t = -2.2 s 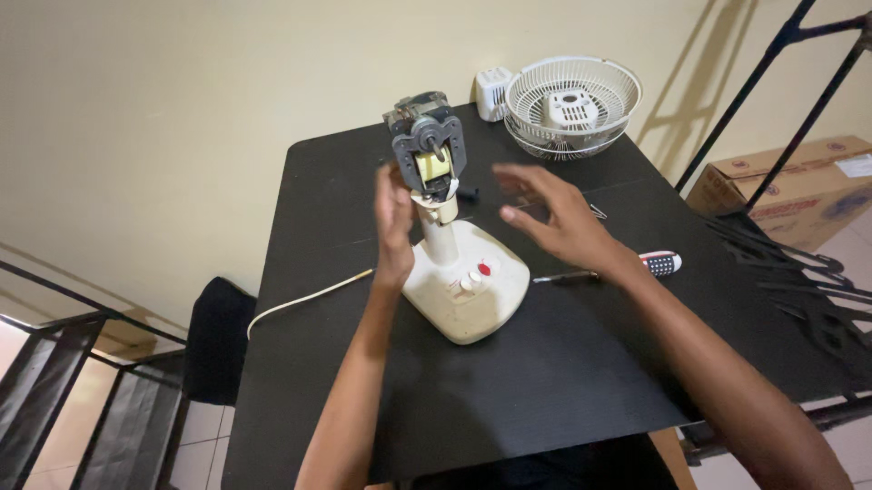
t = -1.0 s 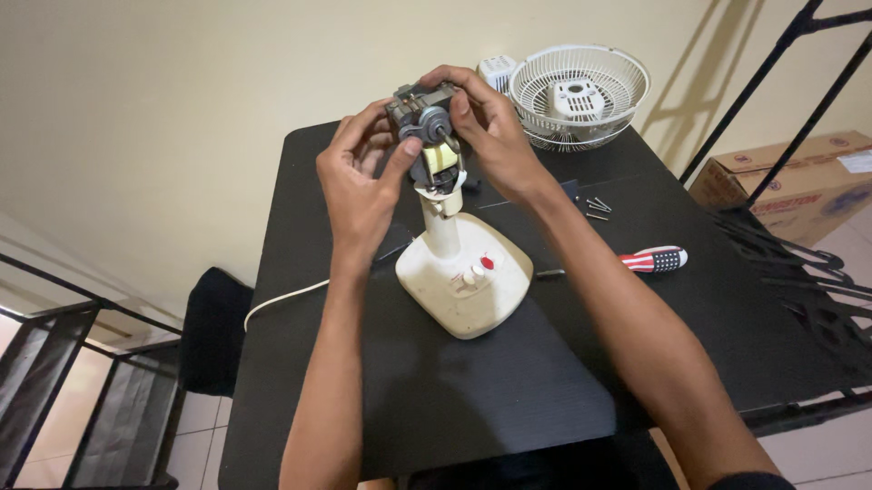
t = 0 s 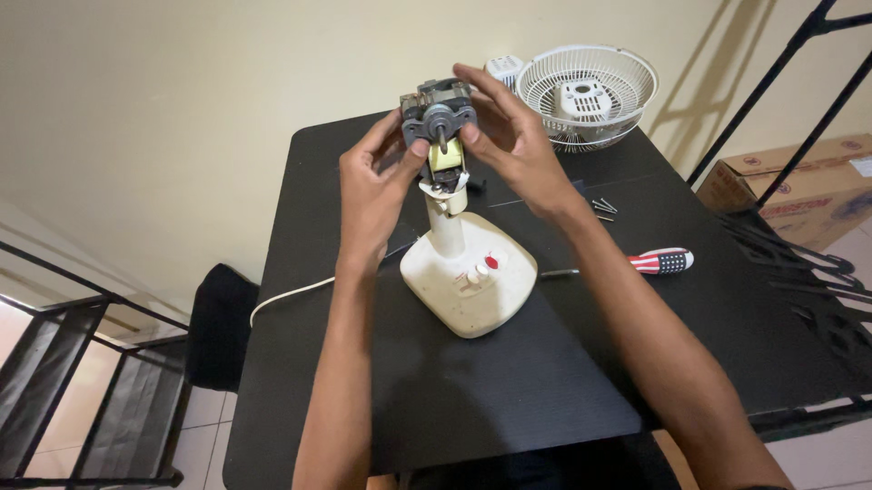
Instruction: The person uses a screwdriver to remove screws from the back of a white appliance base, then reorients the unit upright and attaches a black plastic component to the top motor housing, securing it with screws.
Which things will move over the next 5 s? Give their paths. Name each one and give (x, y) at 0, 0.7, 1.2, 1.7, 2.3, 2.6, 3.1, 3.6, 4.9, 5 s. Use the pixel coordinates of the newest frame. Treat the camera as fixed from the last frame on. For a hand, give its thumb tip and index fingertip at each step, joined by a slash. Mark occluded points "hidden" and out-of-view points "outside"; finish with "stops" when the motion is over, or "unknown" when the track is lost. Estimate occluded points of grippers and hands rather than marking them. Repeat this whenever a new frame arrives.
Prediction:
left hand: (429, 144)/(410, 108) (428, 164)/(413, 136) (424, 163)/(416, 146) (424, 157)/(415, 141) (423, 163)/(415, 145) (424, 161)/(416, 143) (434, 169)/(413, 156) (461, 214)/(415, 176) (463, 241)/(449, 200) (440, 209)/(424, 166)
right hand: (463, 132)/(459, 69) (462, 149)/(466, 89) (464, 147)/(466, 114) (463, 147)/(470, 127) (472, 157)/(470, 128) (468, 154)/(459, 140) (462, 146)/(452, 153) (436, 205)/(426, 182) (484, 180)/(477, 147) (484, 176)/(475, 145)

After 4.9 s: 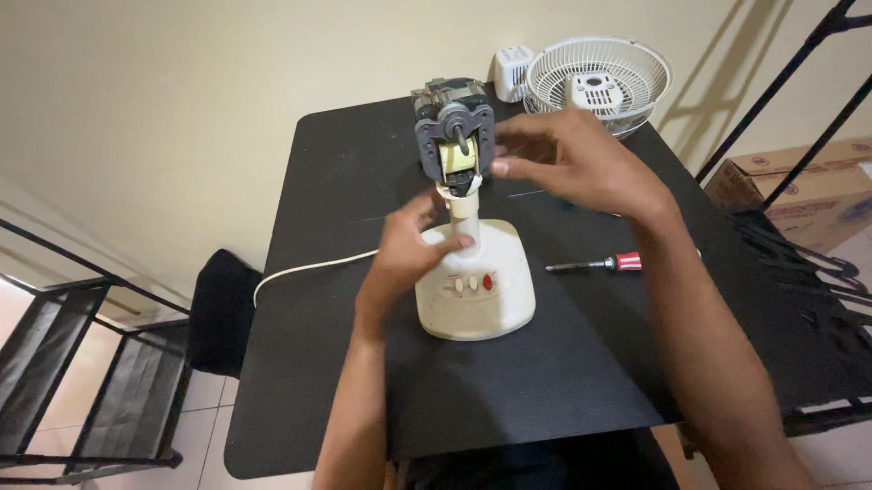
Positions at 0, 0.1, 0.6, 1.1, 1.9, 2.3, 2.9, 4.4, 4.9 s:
left hand: (469, 235)/(456, 193) (448, 201)/(432, 158) (428, 162)/(422, 152) (418, 146)/(388, 110) (438, 127)/(423, 93) (437, 133)/(413, 87) (432, 120)/(414, 95) (437, 147)/(407, 92) (448, 142)/(419, 97)
right hand: (494, 173)/(488, 140) (494, 169)/(486, 138) (480, 165)/(485, 138) (486, 147)/(493, 102) (477, 113)/(465, 82) (474, 121)/(469, 82) (472, 110)/(457, 88) (473, 154)/(465, 83) (467, 170)/(466, 84)

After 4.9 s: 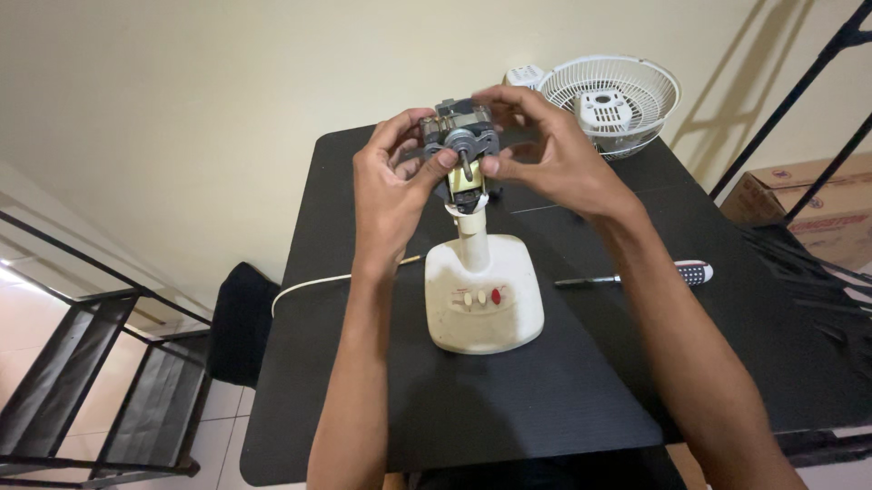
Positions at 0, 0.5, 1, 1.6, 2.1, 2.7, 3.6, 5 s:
white desk fan body with exposed motor: (471, 237) (473, 237) (471, 236) (469, 234) (468, 243) (457, 253) (454, 251) (444, 253)
black plastic gearbox cover with shaft: (585, 200) (585, 200) (585, 200) (585, 200) hidden hidden hidden (559, 209)
left hand: (459, 153)/(432, 111) (460, 155)/(431, 110) (444, 144)/(410, 90) (489, 170)/(423, 125) (477, 164)/(435, 121) (456, 190)/(436, 138) (456, 204)/(418, 135) (533, 222)/(521, 185)
right hand: (478, 180)/(477, 98) (465, 179)/(464, 104) (464, 171)/(474, 82) (512, 125)/(486, 90) (491, 164)/(480, 129) (482, 208)/(473, 146) (518, 204)/(493, 121) (568, 232)/(558, 201)

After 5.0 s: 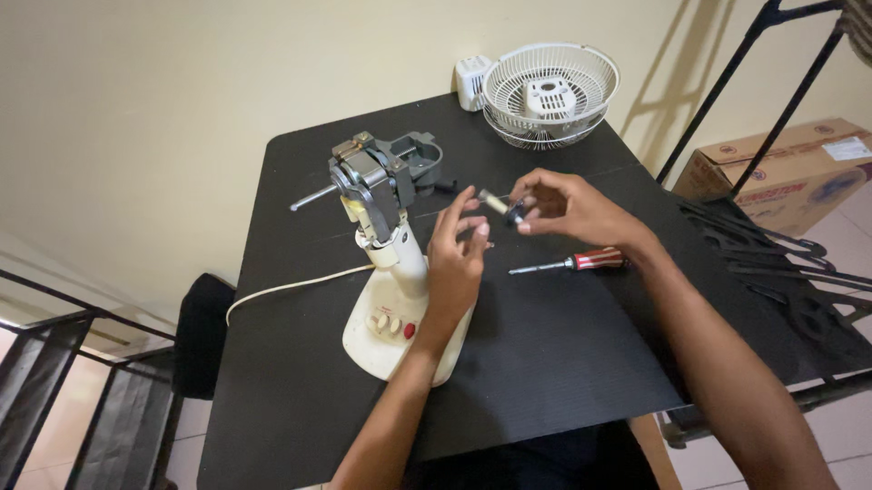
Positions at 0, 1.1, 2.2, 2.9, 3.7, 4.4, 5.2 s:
black plastic gearbox cover with shaft: (510, 211) (499, 226) (491, 128) (436, 135) (442, 146) (425, 162) (434, 172)
left hand: (487, 224)/(473, 189) (491, 231)/(488, 225) (450, 190)/(376, 136) (423, 197)/(395, 152) (416, 206)/(396, 160) (416, 207)/(393, 162) (411, 209)/(395, 151)
right hand: (523, 231)/(513, 201) (514, 228)/(502, 209) (513, 137)/(509, 108) (446, 136)/(436, 107) (454, 134)/(440, 117) (430, 156)/(418, 139) (460, 202)/(431, 145)

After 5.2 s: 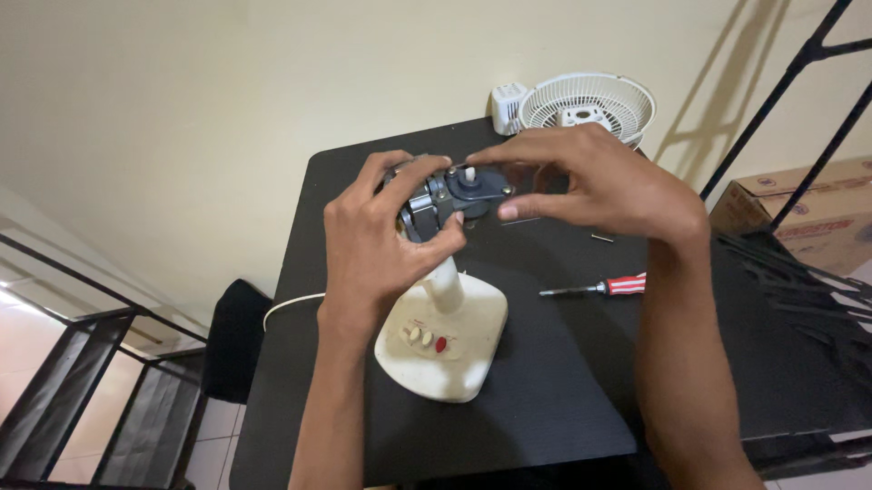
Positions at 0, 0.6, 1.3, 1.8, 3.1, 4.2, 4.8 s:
right hand: (501, 215)/(475, 159) (499, 210)/(500, 174) (472, 250)/(465, 144) (455, 228)/(473, 160) (499, 165)/(456, 148) (466, 211)/(453, 169) (484, 199)/(471, 149)

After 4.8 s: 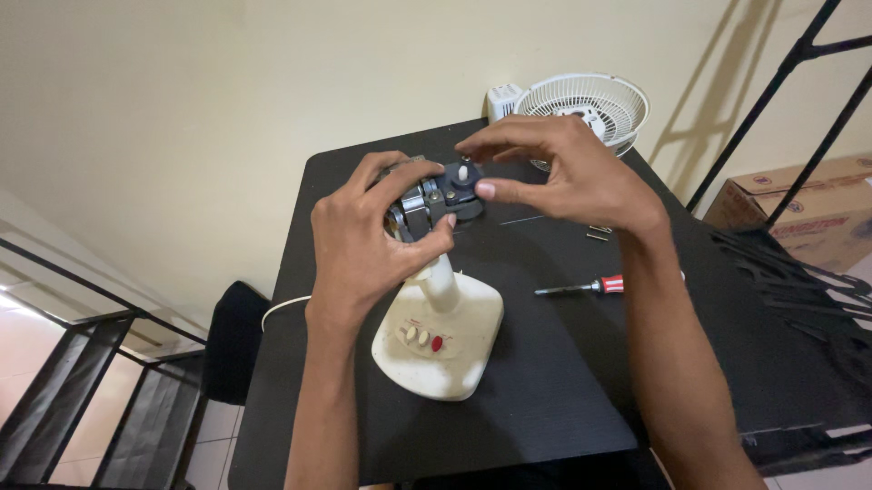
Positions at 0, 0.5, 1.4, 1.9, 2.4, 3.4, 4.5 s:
right hand: (477, 196)/(464, 147) (473, 205)/(456, 158) (462, 210)/(448, 166) (482, 237)/(490, 159) (458, 231)/(473, 191) (467, 219)/(476, 193) (550, 286)/(551, 246)

